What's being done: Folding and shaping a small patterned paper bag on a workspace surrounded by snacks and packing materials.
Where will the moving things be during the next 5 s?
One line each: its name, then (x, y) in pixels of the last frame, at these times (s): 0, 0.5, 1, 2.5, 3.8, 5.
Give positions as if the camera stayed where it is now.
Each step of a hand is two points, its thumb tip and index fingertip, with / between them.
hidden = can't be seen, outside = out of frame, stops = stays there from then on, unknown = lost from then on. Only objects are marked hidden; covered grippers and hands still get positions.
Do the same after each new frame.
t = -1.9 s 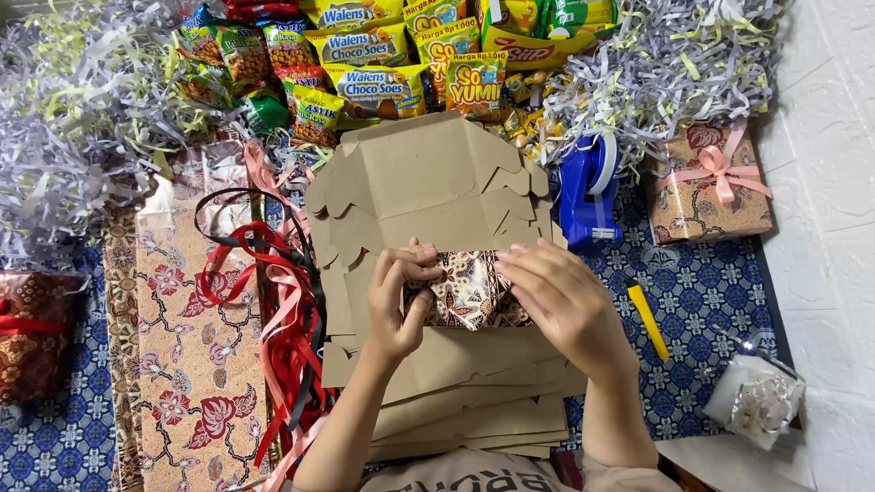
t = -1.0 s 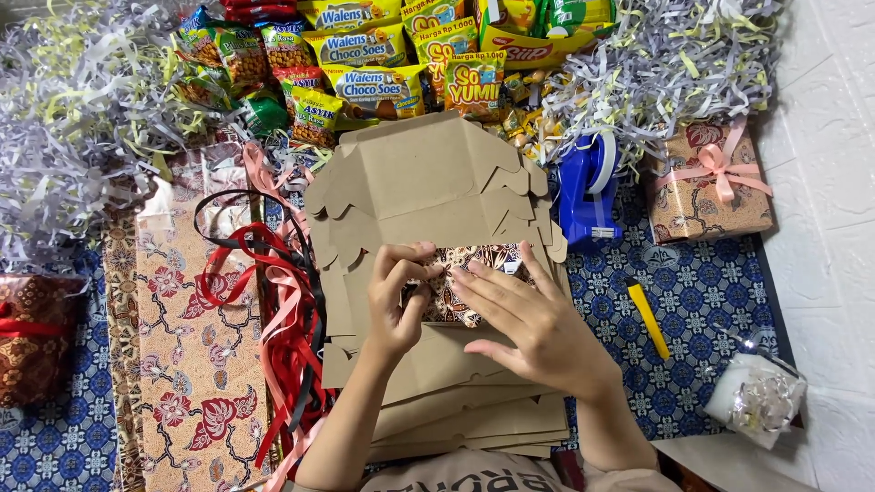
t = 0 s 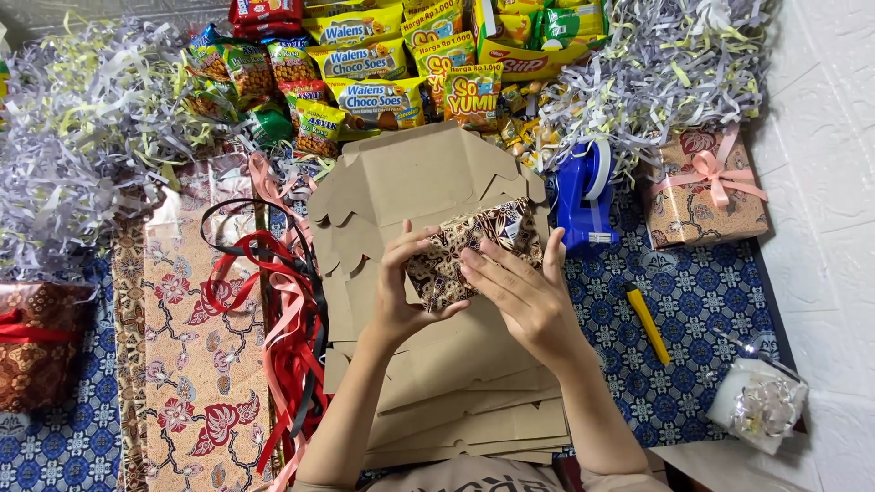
small box wrapped in brown batik paper: (472, 256) (457, 245) (459, 248) (459, 236) stops
left hand: (471, 303)/(427, 245) (459, 290)/(423, 245) (463, 287)/(417, 233) (459, 273)/(464, 259) (458, 275)/(460, 259) (463, 278)/(471, 281)
right hand: (484, 277)/(457, 269) (486, 260)/(460, 257) (481, 262)/(461, 266) (481, 263)/(467, 260) (463, 266)/(461, 261) (480, 273)/(472, 273)

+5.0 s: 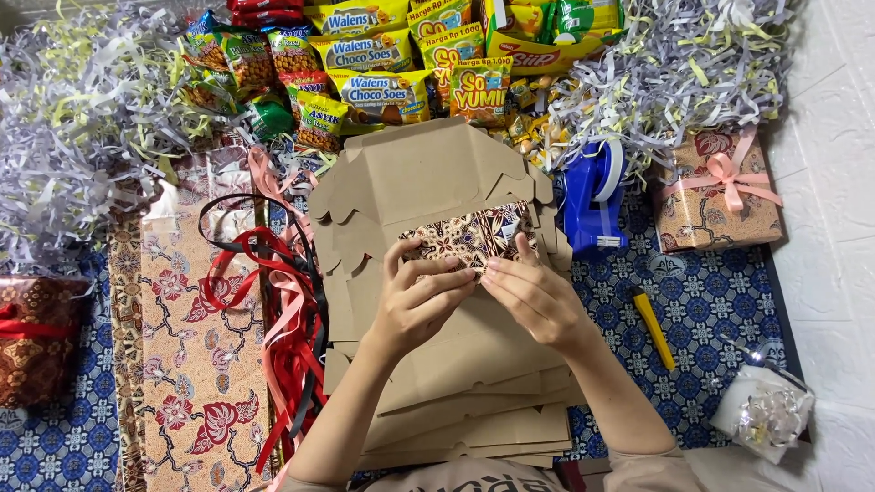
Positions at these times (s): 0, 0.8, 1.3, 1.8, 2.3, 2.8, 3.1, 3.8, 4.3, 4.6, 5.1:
left hand: (469, 288)/(476, 291) (460, 293)/(472, 294) (465, 292)/(473, 295) (471, 295)/(472, 295) (469, 295)/(468, 295) (468, 293)/(466, 293) (468, 294)/(466, 294) (471, 300)/(475, 293) (466, 291)/(465, 291) stops
right hand: (487, 285)/(479, 283) (491, 283)/(483, 282) (521, 284)/(512, 249) (621, 220)/(609, 224) (617, 209)/(611, 223) (607, 253)/(602, 268) (601, 254)/(604, 269) (560, 298)/(576, 261) (487, 299)/(490, 297) (473, 290)/(480, 287) (470, 288)/(486, 270)

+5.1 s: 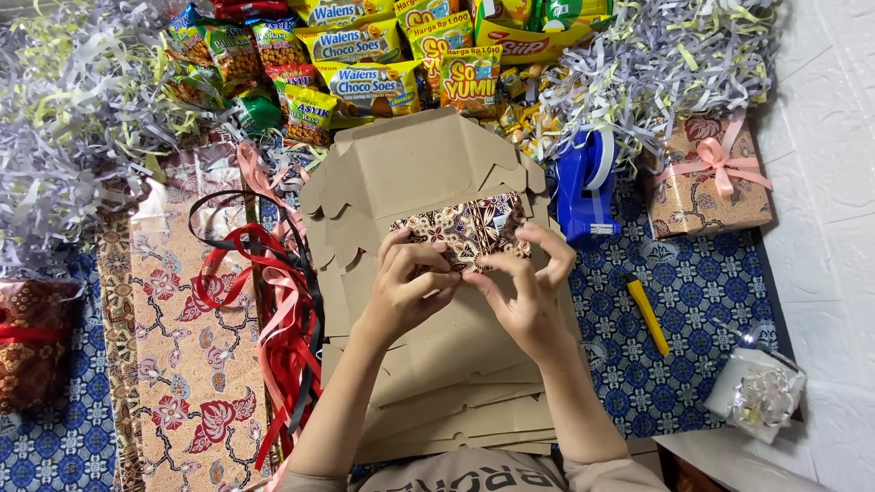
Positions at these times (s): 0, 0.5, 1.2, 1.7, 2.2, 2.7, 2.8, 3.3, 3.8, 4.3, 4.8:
small box wrapped in brown batik paper: (462, 238) (461, 236) (422, 224) (484, 202) (480, 227) (460, 245) (460, 246) (464, 262) (460, 267) (463, 263) (453, 275)
left hand: (458, 278)/(455, 280) (458, 274)/(454, 280) (395, 260)/(392, 261) (407, 269)/(390, 249) (459, 312)/(427, 274) (427, 300)/(389, 263) (440, 302)/(407, 245) (429, 295)/(386, 215) (428, 286)/(401, 223) (431, 294)/(422, 251) (426, 295)/(409, 245)
right hand: (466, 275)/(482, 257) (464, 275)/(462, 258) (502, 260)/(505, 234) (532, 248)/(567, 206) (464, 265)/(461, 233) (469, 284)/(504, 227) (484, 282)/(489, 277) (517, 270)/(533, 241) (494, 222)/(498, 200) (513, 247)/(500, 199) (437, 262)/(403, 209)

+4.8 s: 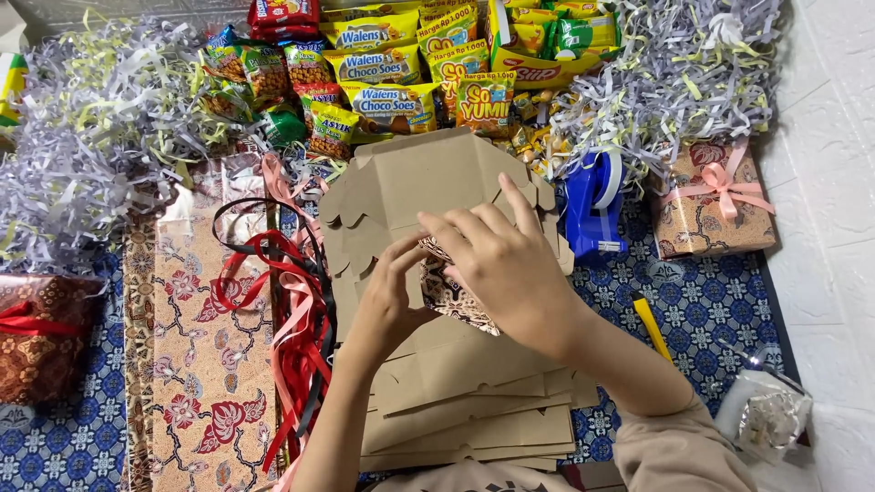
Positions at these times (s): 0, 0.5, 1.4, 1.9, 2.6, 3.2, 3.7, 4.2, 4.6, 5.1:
small box wrapped in brown batik paper: (468, 282) (469, 275) (476, 268) (479, 270) (482, 269) (479, 255) (476, 249) (479, 252) (480, 252) (482, 263)
left hand: (440, 302)/(426, 251) (402, 299)/(422, 230) (445, 242)/(454, 226) (449, 240)/(460, 223) (451, 322)/(434, 270) (459, 286)/(453, 258) (456, 282)/(454, 259) (454, 285)/(452, 261) (455, 283)/(454, 262) (456, 302)/(444, 275)
right hand: (453, 268)/(424, 216) (495, 243)/(461, 208) (548, 227)/(534, 203) (521, 246)/(524, 213) (548, 274)/(538, 254) (501, 316)/(507, 261) (494, 311)/(499, 257) (533, 287)/(537, 266) (519, 292)/(523, 267) (525, 311)/(519, 278)

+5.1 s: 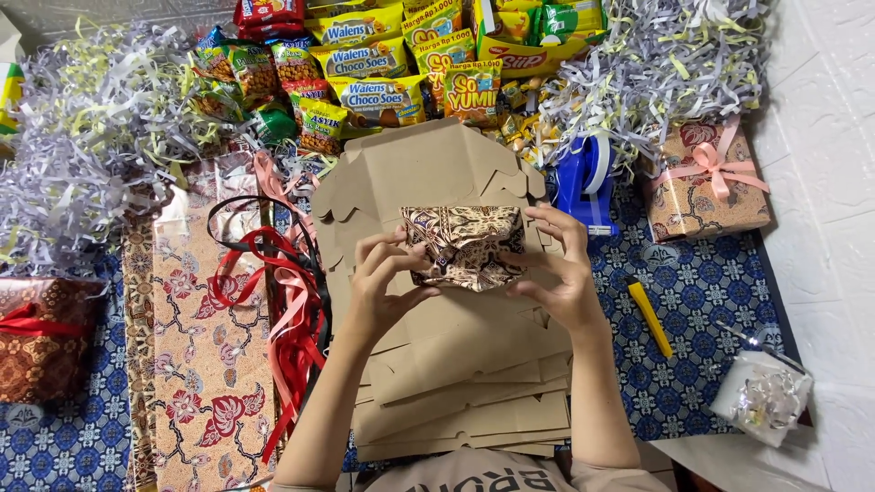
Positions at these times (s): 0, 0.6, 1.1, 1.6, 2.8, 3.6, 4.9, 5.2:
left hand: (442, 287)/(428, 261) (432, 278)/(421, 279) (453, 282)/(437, 256) (462, 271)/(449, 270) (430, 224)/(444, 211) (438, 220)/(439, 225) (455, 230)/(455, 200) (451, 221)/(457, 206)
right hand: (507, 293)/(503, 262) (503, 271)/(517, 273) (502, 267)/(519, 273) (499, 268)/(514, 266) (503, 224)/(499, 201) (510, 222)/(499, 203) (493, 214)/(492, 198) (484, 233)/(503, 184)

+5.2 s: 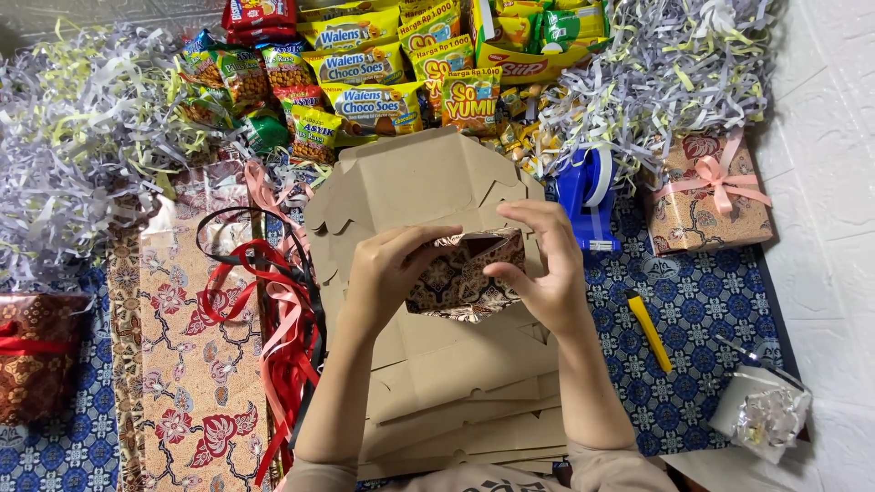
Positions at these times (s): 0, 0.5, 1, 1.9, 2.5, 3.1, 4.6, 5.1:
small box wrapped in brown batik paper: (465, 275) (464, 275) (464, 278) (474, 279) (483, 260) (479, 270) (462, 251) (457, 251)
left hand: (450, 246)/(457, 230) (451, 250)/(450, 238) (459, 247)/(444, 217) (490, 309)/(491, 291) (423, 287)/(428, 291) (448, 323)/(413, 239) (417, 288)/(400, 237) (416, 287)/(418, 241)
right hand: (485, 262)/(505, 211) (502, 263)/(528, 224) (515, 255)/(532, 227) (541, 231)/(557, 241) (565, 212)/(584, 213) (526, 220)/(533, 220) (530, 276)/(517, 226) (516, 280)/(502, 222)

